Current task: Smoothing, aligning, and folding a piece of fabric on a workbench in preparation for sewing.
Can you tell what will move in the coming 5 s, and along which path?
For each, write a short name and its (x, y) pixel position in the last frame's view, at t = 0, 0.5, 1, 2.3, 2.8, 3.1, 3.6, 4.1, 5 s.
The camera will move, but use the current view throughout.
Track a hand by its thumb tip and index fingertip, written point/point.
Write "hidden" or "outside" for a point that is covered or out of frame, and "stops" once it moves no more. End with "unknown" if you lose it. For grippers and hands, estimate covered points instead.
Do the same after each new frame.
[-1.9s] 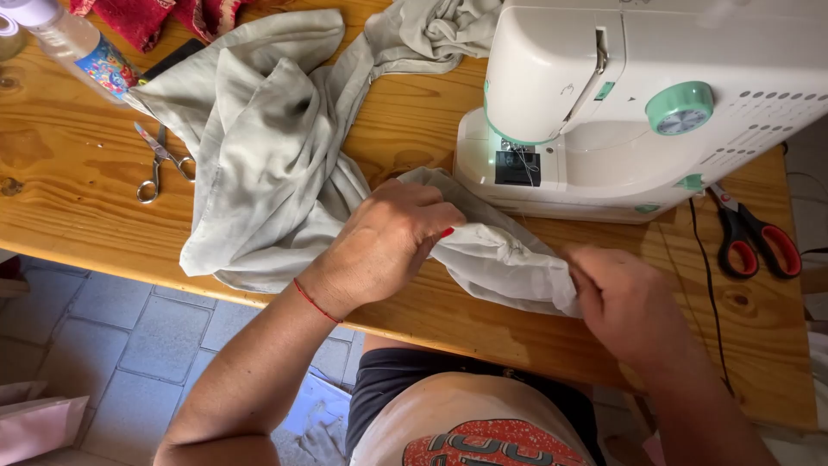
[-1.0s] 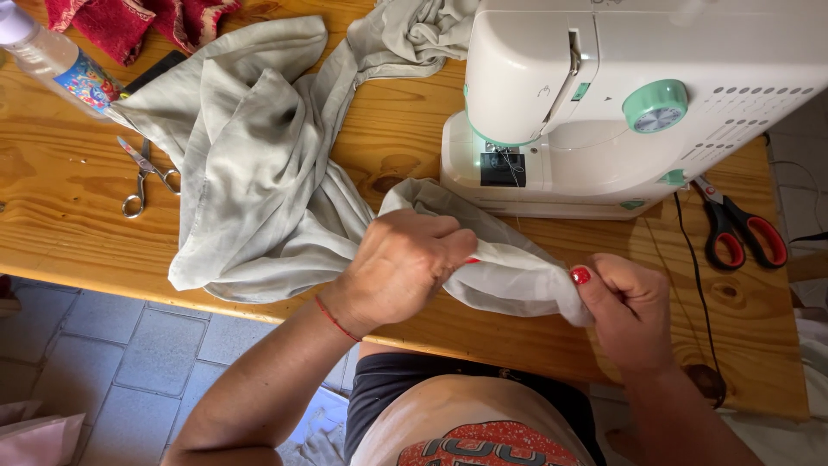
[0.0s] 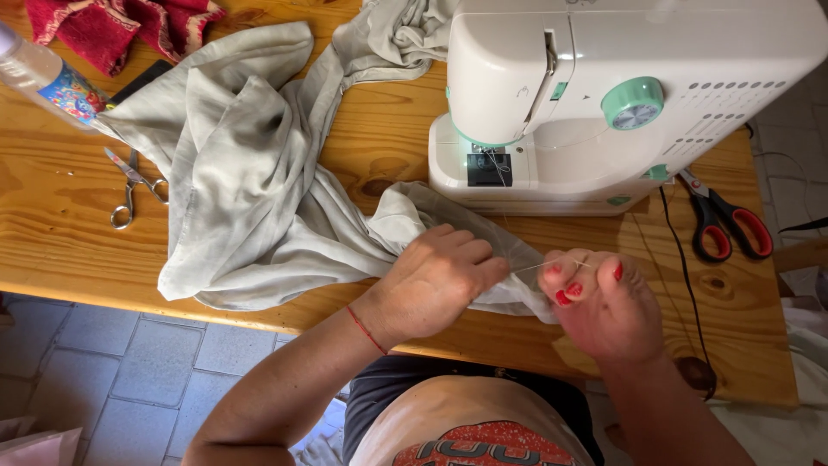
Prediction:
left hand: (497, 265)/(492, 276) (446, 256)/(431, 264) (463, 268)/(446, 268) (394, 229)/(374, 243) (390, 229)/(373, 248) (401, 237)/(383, 264) (431, 252)/(424, 277) (436, 251)/(434, 278) (449, 260)/(446, 279)
right hand: (610, 261)/(575, 298) (527, 271)/(517, 273) (530, 278)/(557, 303) (690, 225)/(733, 185) (568, 256)/(559, 248) (595, 231)/(587, 233) (462, 260)/(452, 262) (463, 265)/(457, 272) (473, 262)/(462, 280)

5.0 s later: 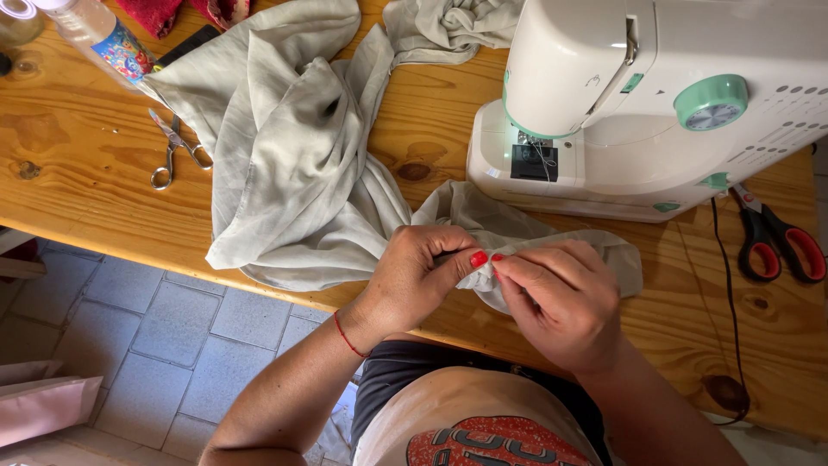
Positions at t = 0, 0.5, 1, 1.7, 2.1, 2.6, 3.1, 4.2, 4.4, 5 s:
large pale grey-green fabric garment: (327, 179) (327, 180) (323, 179) (320, 179) (321, 180) (320, 181) (320, 179) (319, 182) (319, 182) (338, 199)
left hand: (484, 250)/(479, 269) (487, 249)/(479, 272) (479, 235)/(472, 252) (461, 227)/(438, 253) (485, 235)/(472, 258) (484, 235)/(471, 261) (463, 231)/(436, 257) (441, 216)/(438, 220) (420, 195)/(428, 213) (358, 176)/(348, 192)
right hand: (512, 254)/(499, 272) (534, 250)/(519, 267) (539, 302)/(542, 316) (652, 245)/(670, 211) (499, 251)/(490, 250) (527, 284)/(526, 298) (615, 260)/(619, 272) (599, 235)/(597, 260) (573, 292)/(580, 289) (579, 292)/(568, 287)

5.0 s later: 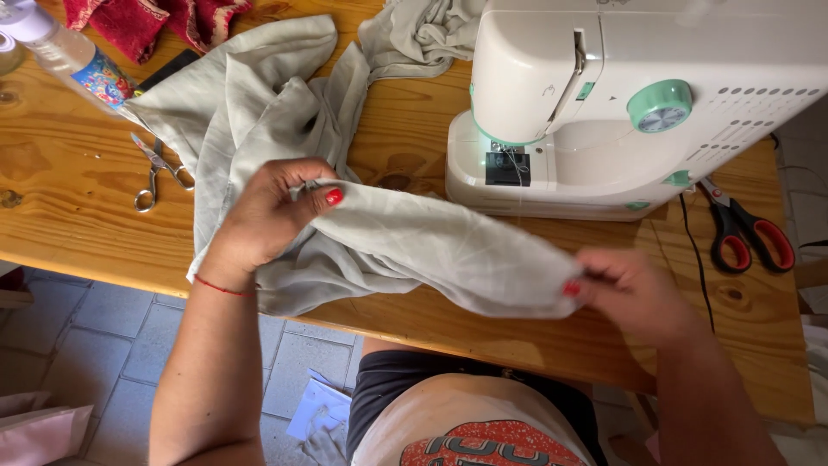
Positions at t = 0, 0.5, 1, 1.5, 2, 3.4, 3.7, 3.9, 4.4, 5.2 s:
large pale grey-green fabric garment: (323, 214) (311, 192) (299, 106) (283, 161) (307, 176) (338, 184) (340, 183) (340, 183) (343, 184) (324, 161)
left hand: (342, 189)/(333, 206) (376, 247)/(387, 250) (355, 130)/(358, 130) (153, 207)/(169, 211) (165, 252)/(187, 241) (296, 280)/(293, 267) (286, 278)/(287, 264) (316, 283)/(296, 245) (311, 266)/(315, 263) (244, 245)/(256, 236)
right hand: (565, 291)/(554, 288) (532, 220)/(533, 232) (518, 163)/(527, 176) (483, 283)/(478, 282) (618, 188)/(588, 181) (597, 210)/(594, 200) (614, 194)/(614, 187) (582, 209)/(588, 188) (600, 200)/(595, 179) (589, 197)/(590, 178)

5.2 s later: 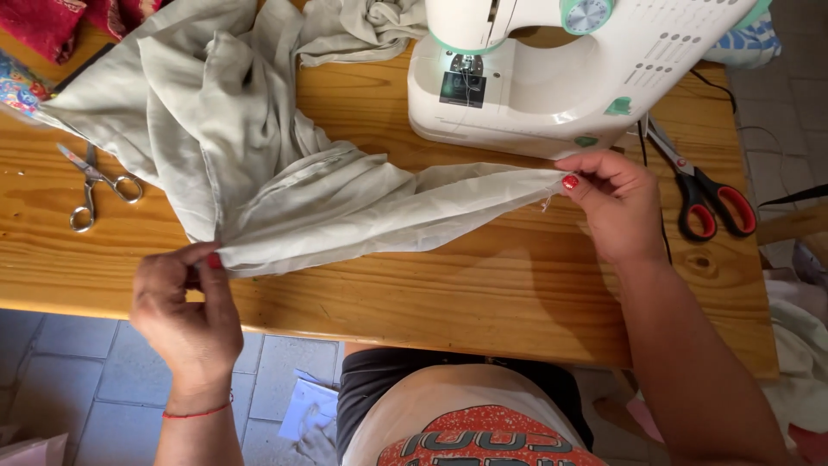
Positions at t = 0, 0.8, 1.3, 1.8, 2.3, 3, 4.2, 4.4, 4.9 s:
large pale grey-green fabric garment: (278, 162) (289, 166) (288, 169) (290, 169) (286, 169) (290, 169) stops
left hand: (201, 258)/(213, 248) (375, 283)/(384, 277) (404, 274)/(409, 286) (430, 241)/(453, 213) (463, 247)/(456, 252) (481, 272)/(467, 281) (486, 284)/(486, 306) (485, 286)/(480, 310) (471, 257)/(479, 252)
right hand: (559, 178)/(560, 158) (475, 262)/(474, 269) (542, 181)/(527, 166) (455, 261)/(472, 242) (481, 240)/(478, 244) (475, 262)/(491, 281) (486, 289)/(508, 305) (487, 286)/(509, 308) (484, 262)/(492, 280)

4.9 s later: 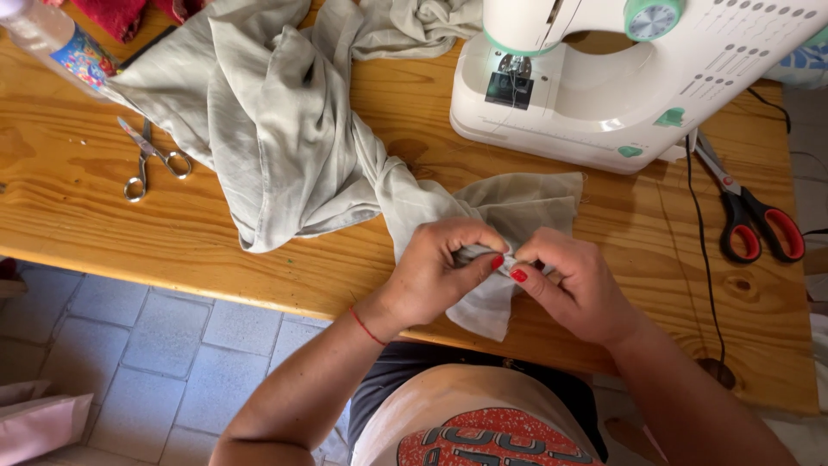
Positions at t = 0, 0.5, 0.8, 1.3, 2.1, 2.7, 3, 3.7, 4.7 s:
large scissors with red and black handles: (744, 205) (744, 205) (744, 205) (744, 205) (643, 223) (555, 238) (567, 242) (613, 287) (629, 291)
left hand: (500, 256)/(509, 252) (508, 252)/(521, 250) (508, 250)/(520, 247) (477, 246)/(484, 240) (492, 237)/(502, 223) (488, 243)/(488, 240) (499, 249)/(499, 239) (498, 245)/(495, 237) (507, 248)/(502, 238)
right hand: (513, 262)/(518, 281) (526, 254)/(529, 264) (525, 249)/(519, 245) (651, 201)/(645, 207) (608, 231)/(619, 183) (506, 236)/(504, 238) (505, 236)/(502, 235) (547, 259)/(530, 226) (546, 249)/(536, 265)

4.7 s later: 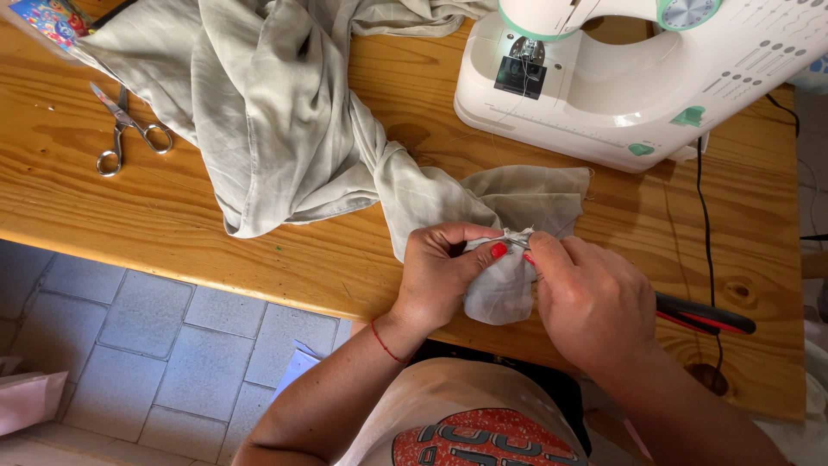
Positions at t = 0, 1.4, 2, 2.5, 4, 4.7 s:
large scissors with red and black handles: (640, 298) (630, 273) (609, 268) (643, 281) (662, 290) (626, 280)
left hand: (510, 245)/(505, 234) (512, 253)/(510, 244) (518, 248)/(516, 248) (512, 252)/(514, 246) (512, 259)/(514, 256) (518, 257)/(527, 256)
right hand: (553, 249)/(541, 265) (543, 248)/(544, 230) (537, 239)/(539, 245) (570, 246)/(553, 197) (541, 257)/(547, 259) (536, 261)/(542, 253)

